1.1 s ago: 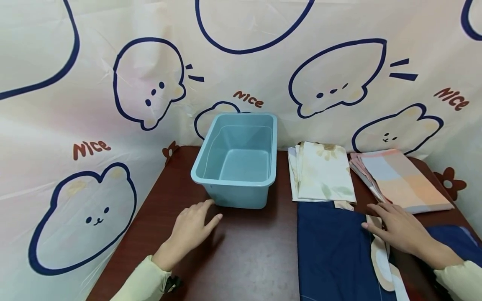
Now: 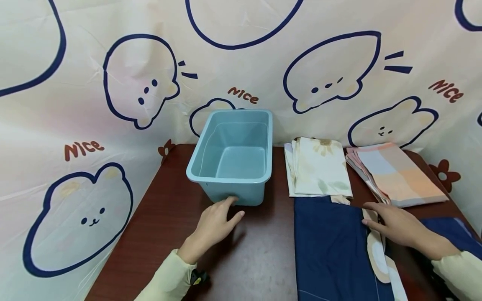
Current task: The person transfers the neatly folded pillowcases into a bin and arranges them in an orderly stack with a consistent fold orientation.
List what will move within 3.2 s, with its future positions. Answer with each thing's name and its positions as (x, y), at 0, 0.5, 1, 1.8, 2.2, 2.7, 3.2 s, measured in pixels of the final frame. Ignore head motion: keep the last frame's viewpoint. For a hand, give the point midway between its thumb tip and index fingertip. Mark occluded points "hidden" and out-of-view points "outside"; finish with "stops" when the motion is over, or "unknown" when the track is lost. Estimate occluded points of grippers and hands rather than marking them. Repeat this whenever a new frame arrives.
left hand: (236, 206) (250, 209) (263, 211) (285, 214) (289, 218) stops
right hand: (355, 214) (357, 211) (360, 209) (365, 210) (371, 215) (378, 228) (374, 231)

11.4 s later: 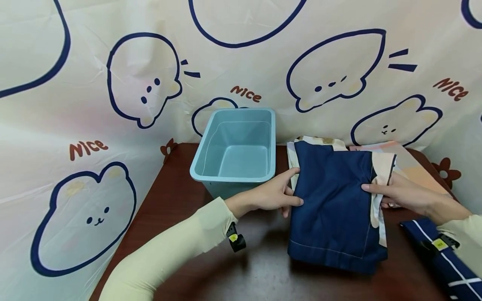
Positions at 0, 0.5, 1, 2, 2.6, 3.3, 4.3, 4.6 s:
navy blue folded pillowcase with cream pattern: (339, 205) (335, 197) (328, 187) (309, 173) (293, 161) (274, 152) (254, 132) (245, 129)
left hand: (300, 184) (295, 173) (287, 163) (269, 146) (253, 136) (236, 128) (217, 114) (210, 111)

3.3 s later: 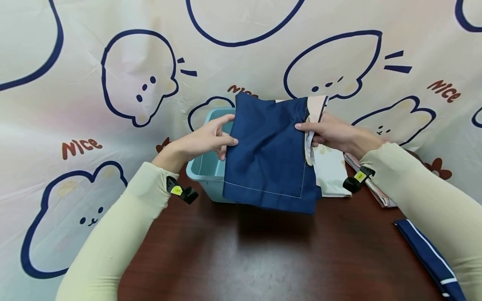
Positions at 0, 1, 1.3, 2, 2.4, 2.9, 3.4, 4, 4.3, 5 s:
navy blue folded pillowcase with cream pattern: (272, 152) (253, 132) (243, 128) (228, 120) (227, 117) (228, 125) (231, 133) (235, 135) (234, 139) (236, 140)
left hand: (233, 127) (214, 113) (207, 111) (193, 99) (192, 98) (196, 110) (199, 119) (204, 125) (205, 130) (205, 133)
right hand: (297, 130) (271, 110) (260, 108) (247, 104) (244, 104) (243, 113) (246, 121) (250, 123) (252, 130) (252, 131)

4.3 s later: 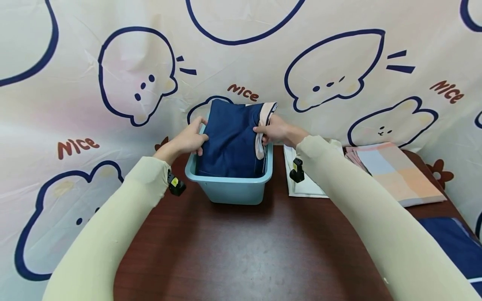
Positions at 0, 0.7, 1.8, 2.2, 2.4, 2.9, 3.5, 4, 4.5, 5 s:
navy blue folded pillowcase with cream pattern: (233, 140) (236, 141) (246, 159) stops
left hand: (204, 130) (204, 133) (206, 134) (205, 137) (206, 137) (212, 139) (220, 149) (228, 150) (236, 157) (242, 163)
right hand: (252, 130) (252, 131) (256, 125) (260, 126) (262, 127) (271, 135) (280, 144) (287, 152) (297, 158) (306, 165)

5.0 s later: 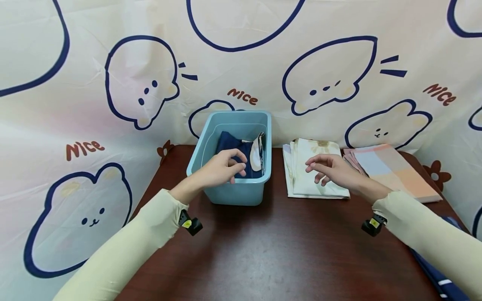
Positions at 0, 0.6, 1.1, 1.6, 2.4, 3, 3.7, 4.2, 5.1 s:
left hand: (241, 164) (251, 166) (262, 168) (273, 169) (294, 178) (301, 189) (299, 188) (294, 185) (290, 179)
right hand: (303, 166) (313, 168) (320, 165) (327, 164) (329, 165) (330, 167) (337, 162) (338, 166) (332, 176)

